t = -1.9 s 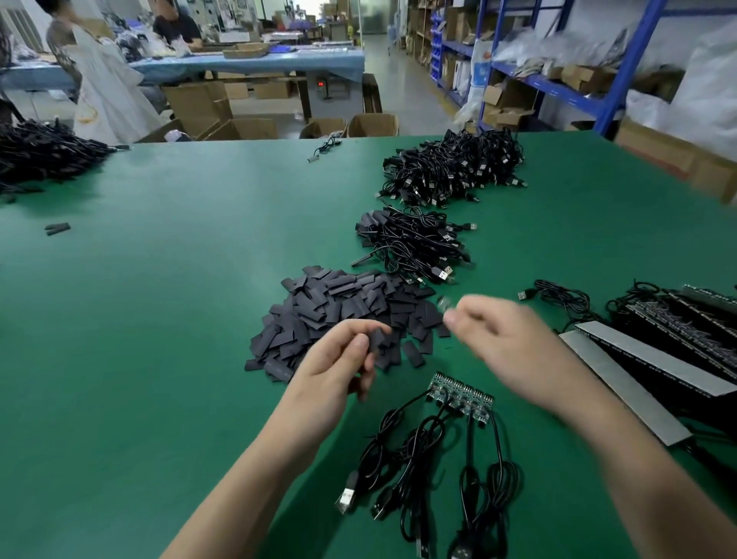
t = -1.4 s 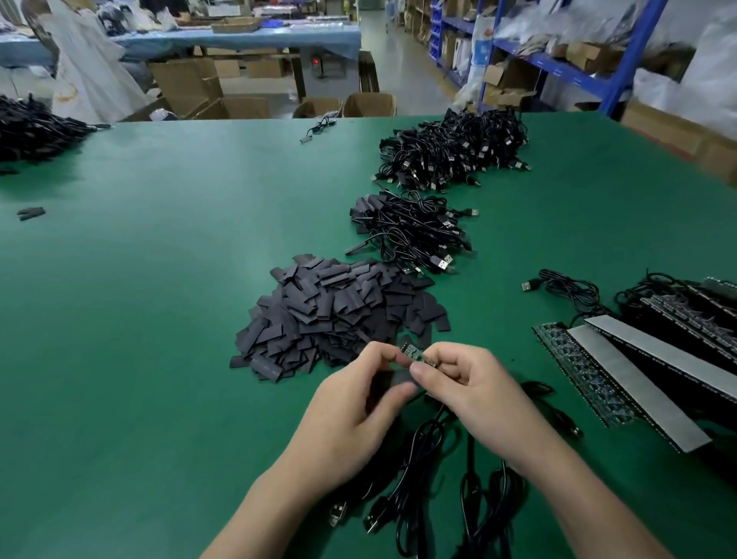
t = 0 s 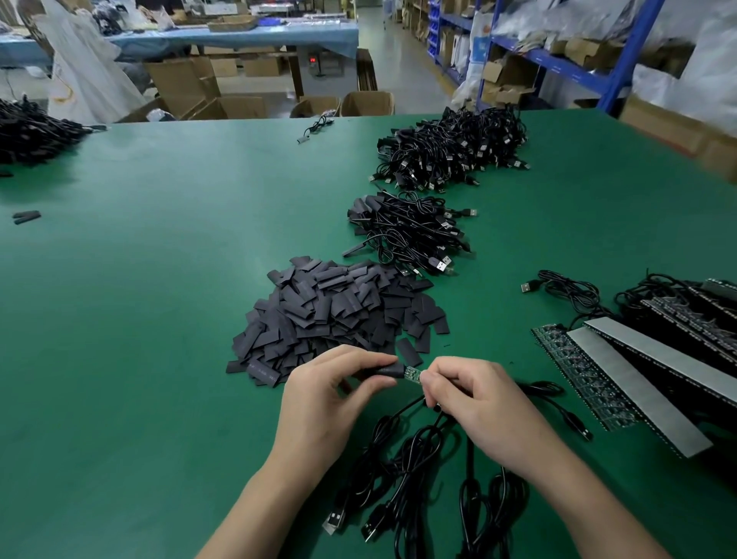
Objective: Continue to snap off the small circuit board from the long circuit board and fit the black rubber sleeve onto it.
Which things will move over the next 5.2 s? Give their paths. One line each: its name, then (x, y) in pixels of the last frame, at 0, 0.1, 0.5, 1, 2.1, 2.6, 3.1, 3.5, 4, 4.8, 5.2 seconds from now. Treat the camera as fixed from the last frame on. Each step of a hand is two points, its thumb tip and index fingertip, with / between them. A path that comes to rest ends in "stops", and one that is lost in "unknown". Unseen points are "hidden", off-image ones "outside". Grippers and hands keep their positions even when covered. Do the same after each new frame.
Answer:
small circuit board with USB cable: (413, 375) (414, 376) (416, 393) (418, 377) (410, 366) (411, 361) (402, 341) (414, 157) hidden hidden hidden
black rubber sleeve: (389, 370) (389, 371) (401, 392) (393, 377) (403, 363) (405, 357) (393, 338) (409, 155) hidden hidden hidden
left hand: (392, 377)/(393, 359) (391, 377)/(392, 360) (408, 396)/(409, 375) (400, 381)/(398, 361) (395, 369)/(382, 346) (390, 363)/(388, 343) (377, 355)/(373, 338) (426, 416)/(412, 414) (433, 436)/(421, 441) (422, 395)/(418, 401) (414, 393)/(414, 402)
right hand: (420, 374)/(437, 411) (419, 376)/(436, 413) (420, 391)/(430, 418) (428, 379)/(434, 399) (423, 371)/(420, 386) (417, 371)/(414, 379) (453, 367)/(450, 377) (447, 170)/(445, 170) (430, 398)/(445, 398) (420, 409)/(426, 390) (416, 400)/(416, 401)

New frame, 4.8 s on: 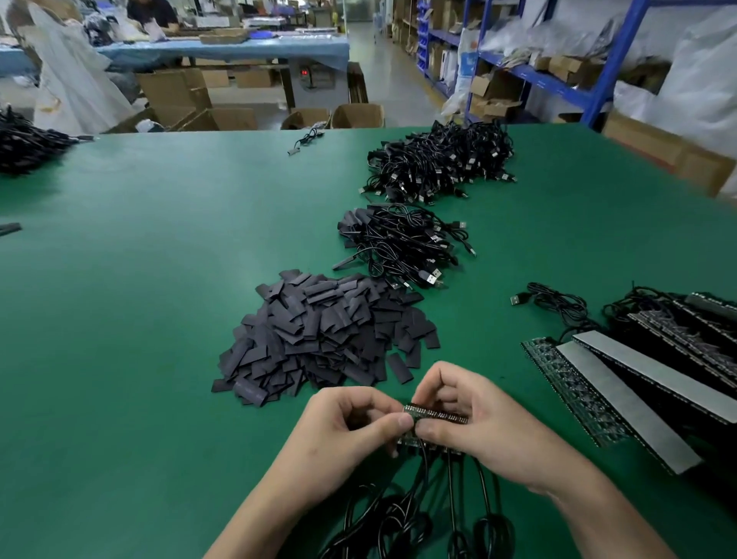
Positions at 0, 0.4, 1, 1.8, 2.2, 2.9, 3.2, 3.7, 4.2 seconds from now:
long circuit board strip with cables: (435, 426) (432, 422) (423, 423) (419, 440) (426, 436) stops
small circuit board with USB cable: hidden hidden hidden (410, 384) (512, 337) (482, 288) (521, 290) (521, 319) (560, 315)
left hand: (412, 416)/(409, 420) (405, 413)/(405, 421) (393, 409)/(396, 417) (391, 369)/(404, 367) (410, 372)/(422, 356) (425, 389)/(422, 403) (393, 365)/(397, 385) (374, 355)/(383, 372) (368, 352)/(372, 379)
right hand: (411, 429)/(416, 409) (407, 419)/(407, 420) (396, 417)/(399, 419) (387, 402)/(372, 415) (507, 355)/(459, 366) (465, 293)/(439, 311) (498, 295)/(480, 312) (503, 322)/(472, 333) (543, 313)/(520, 319)

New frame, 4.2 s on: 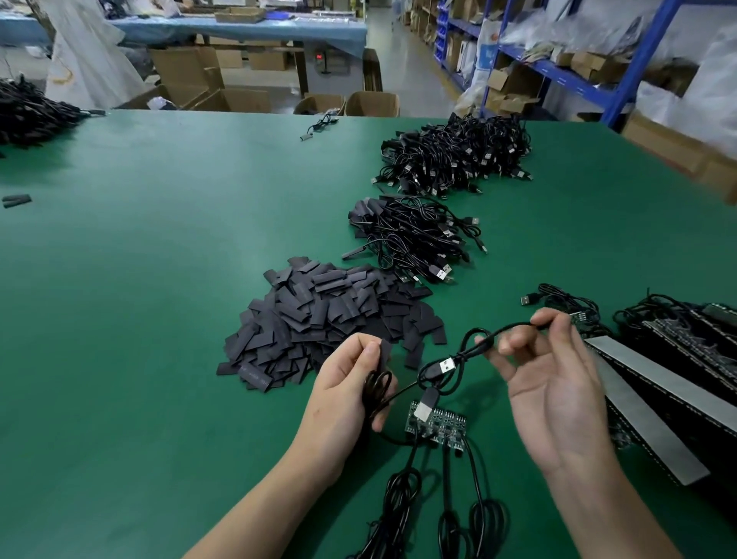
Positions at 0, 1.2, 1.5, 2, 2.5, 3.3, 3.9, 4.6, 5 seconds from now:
small circuit board with USB cable: (576, 317) (473, 342) (471, 349) (524, 318) (515, 327) (433, 376) (429, 382) (429, 387) (421, 392)
black rubber sleeve: (383, 353) (404, 358) (410, 360) (410, 460) (396, 360) (401, 370) (405, 379) (402, 388) (408, 390)
left hand: (377, 343)/(379, 370) (393, 348)/(401, 366) (394, 352)/(406, 361) (419, 435)/(419, 458) (389, 358)/(409, 356) (404, 380)/(407, 363) (408, 385)/(408, 367) (414, 400)/(411, 374) (418, 399)/(417, 378)
right hand: (558, 314)/(535, 319) (418, 400)/(440, 348) (419, 398)/(437, 346) (511, 331)/(490, 336) (522, 328)/(519, 374) (449, 371)/(444, 388) (441, 379)/(439, 396) (443, 381)/(439, 399) (435, 387)/(429, 402)

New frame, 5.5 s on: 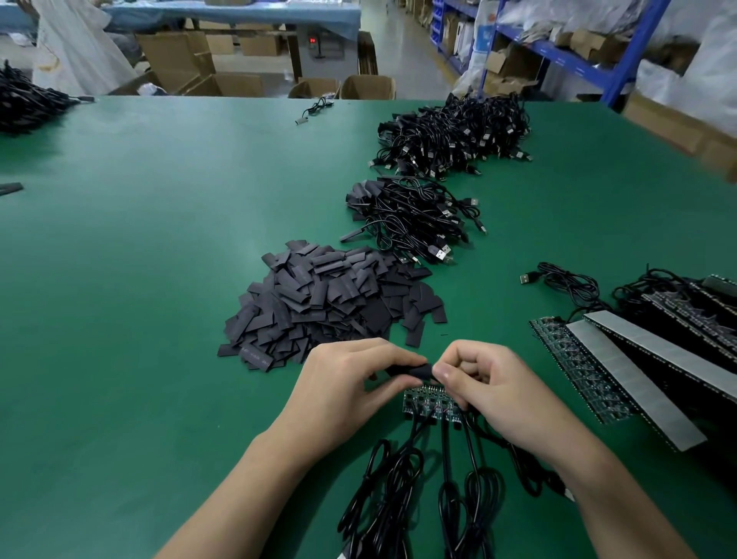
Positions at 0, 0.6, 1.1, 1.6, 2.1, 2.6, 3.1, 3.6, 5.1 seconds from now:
long circuit board strip with cables: (433, 403) (433, 403) (433, 403) (433, 403) (433, 403) (433, 403) (433, 406) (435, 381) (430, 400)
small circuit board with USB cable: (424, 372) (424, 371) (426, 373) (424, 346) (423, 352) (445, 267) (413, 214) (386, 169) (386, 169)
black rubber sleeve: (411, 371) (410, 370) (419, 372) (418, 342) (419, 348) (441, 265) (409, 213) (382, 169) (382, 169)
left hand: (418, 379)/(418, 360) (416, 371)/(416, 357) (422, 374)/(423, 356) (404, 344)/(400, 323) (403, 342)/(406, 332) (415, 357)/(409, 336) (438, 412)/(406, 382) (420, 382)/(414, 373) (430, 304)/(420, 285)
right hand: (432, 365)/(442, 387) (428, 376)/(432, 380) (429, 373)/(434, 388) (434, 359)/(433, 373) (422, 368)/(425, 375) (475, 312)/(466, 322) (428, 167)/(428, 166) (419, 378)/(418, 382) (503, 293)/(502, 335)

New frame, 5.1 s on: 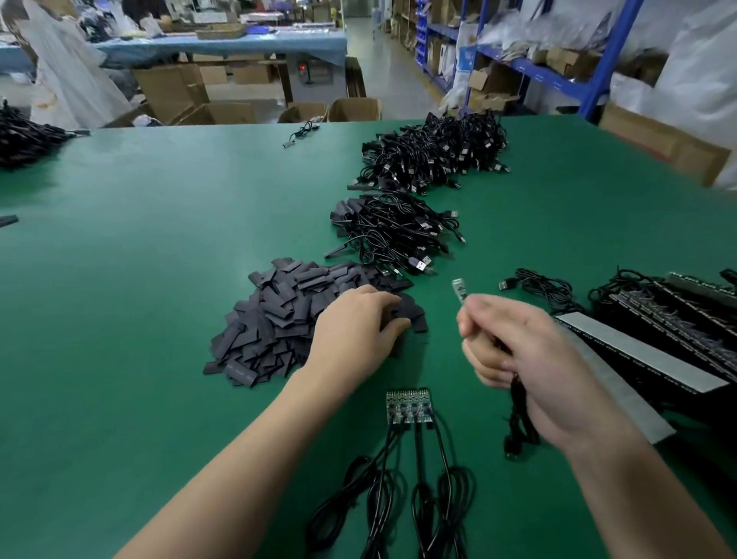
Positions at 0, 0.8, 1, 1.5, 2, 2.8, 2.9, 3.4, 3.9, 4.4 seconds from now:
small circuit board with USB cable: (461, 290) (426, 336) (407, 348) (393, 368) (395, 381) (398, 384) (397, 385) (391, 377) (390, 358) (391, 359)
black rubber sleeve: hidden (403, 357) (385, 372) (367, 364) (369, 380) (377, 383) (377, 385) (377, 378) (383, 355) (384, 356)
left hand: (407, 314)/(398, 296) (407, 366)/(401, 351) (406, 381)/(397, 357) (375, 372)/(373, 357) (380, 388)/(377, 366) (388, 387)/(384, 370) (388, 388)/(384, 370) (391, 380)/(387, 364) (367, 361)/(367, 341) (367, 359)/(369, 342)
right hand: (466, 299)/(467, 339) (420, 345)/(431, 370) (399, 357)/(403, 378) (403, 370)/(418, 398) (403, 378)/(425, 408) (405, 384)/(409, 406) (404, 383)/(408, 407) (402, 372)/(401, 393) (402, 358)/(391, 374) (405, 360)/(390, 367)

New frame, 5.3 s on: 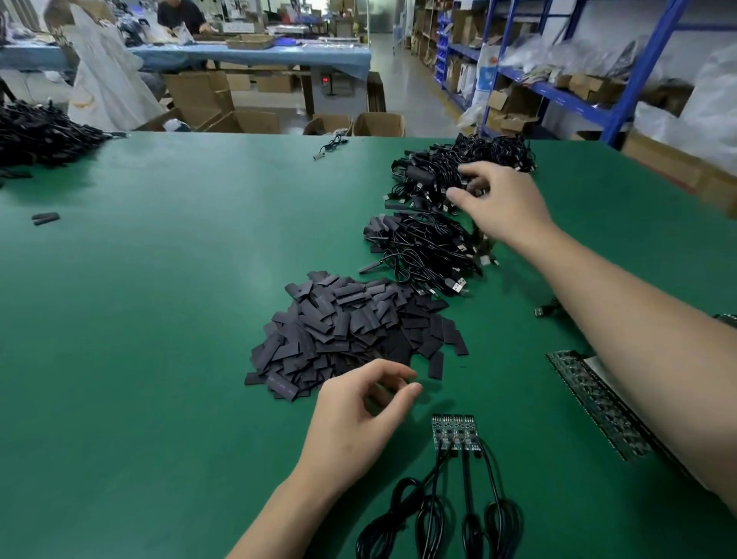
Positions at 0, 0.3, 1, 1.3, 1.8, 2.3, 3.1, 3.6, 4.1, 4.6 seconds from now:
long circuit board strip with cables: (455, 432) (455, 432) (451, 413) (452, 409) (449, 410) (451, 409) (448, 427) stops
small circuit board with USB cable: hidden hidden hidden hidden hidden (430, 417) (546, 342) (493, 345) (475, 360) (460, 369)
black rubber sleeve: hidden hidden hidden hidden hidden hidden hidden (452, 326) (456, 378) (441, 395)
left hand: (418, 386)/(418, 379) (465, 448)/(441, 387) (442, 425)/(435, 408) (438, 411)/(435, 414) (437, 411)/(436, 418) (436, 408)/(435, 410) (458, 339)/(460, 325) (466, 333)/(463, 300) (442, 366)/(459, 364) (457, 407)/(454, 381)
right hand: (446, 188)/(454, 171) (457, 351)/(463, 355) (434, 421)/(436, 424) (434, 417)/(437, 421) (433, 416)/(437, 422) (431, 416)/(432, 421) (543, 369)/(532, 390) (493, 356)/(491, 381) (465, 380)/(464, 382) (464, 382)/(455, 405)

